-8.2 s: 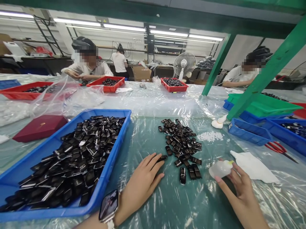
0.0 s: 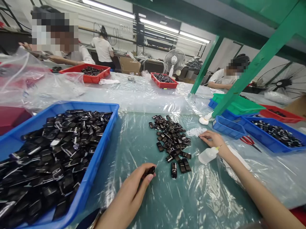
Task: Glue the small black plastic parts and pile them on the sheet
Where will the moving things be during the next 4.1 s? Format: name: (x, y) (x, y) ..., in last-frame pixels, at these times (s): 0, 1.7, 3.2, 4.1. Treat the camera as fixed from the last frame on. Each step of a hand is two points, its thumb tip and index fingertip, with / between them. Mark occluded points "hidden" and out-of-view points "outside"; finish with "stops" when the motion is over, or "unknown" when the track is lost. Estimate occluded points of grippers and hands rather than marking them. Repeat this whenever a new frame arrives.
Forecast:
small black plastic part: (150, 170) (164, 195) (167, 200) hidden
left hand: (152, 172)/(156, 167) (162, 199)/(172, 192) (165, 202)/(176, 193) (85, 149)/(53, 110)
right hand: (199, 136)/(197, 133) (174, 196)/(174, 198) (173, 195)/(173, 203) (232, 177)/(239, 170)

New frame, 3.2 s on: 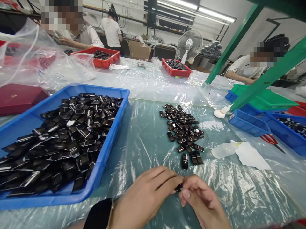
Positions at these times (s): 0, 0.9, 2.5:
left hand: (175, 189)/(188, 182) (97, 128)/(57, 75) (166, 169)/(170, 178)
right hand: (185, 184)/(184, 191) (257, 175)/(265, 168) unknown

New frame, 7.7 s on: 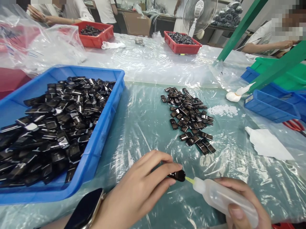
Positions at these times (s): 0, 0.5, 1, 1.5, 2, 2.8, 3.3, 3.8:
translucent glue bottle with yellow nozzle: hidden hidden (257, 176) (239, 144) stops
small black plastic part: (177, 176) (177, 175) (159, 150) (162, 152) (163, 157) (175, 174) (179, 196) hidden
left hand: (170, 178)/(184, 170) (168, 177)/(184, 169) (157, 155)/(168, 142) (161, 158)/(166, 149) (161, 162)/(170, 154) (165, 174)/(180, 168) (170, 208)/(190, 190) (129, 148)/(145, 124)

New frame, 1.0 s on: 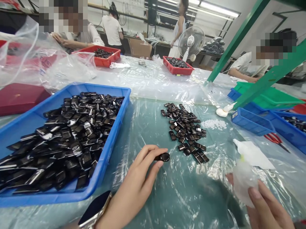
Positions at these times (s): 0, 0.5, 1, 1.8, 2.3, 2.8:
translucent glue bottle with yellow nozzle: (244, 181) (228, 154) stops
small black plastic part: (163, 157) (165, 160) (166, 163) (176, 179) (180, 194) hidden
left hand: (161, 162)/(170, 151) (164, 165)/(169, 157) (165, 168)/(172, 161) (168, 179)/(181, 173) (175, 201)/(189, 189) (141, 154)/(155, 135)
right hand: (244, 179)/(237, 170) (222, 169)/(228, 166) (166, 179)/(162, 184) (185, 180)/(185, 187) (186, 191)/(179, 176) (243, 162)/(265, 152)

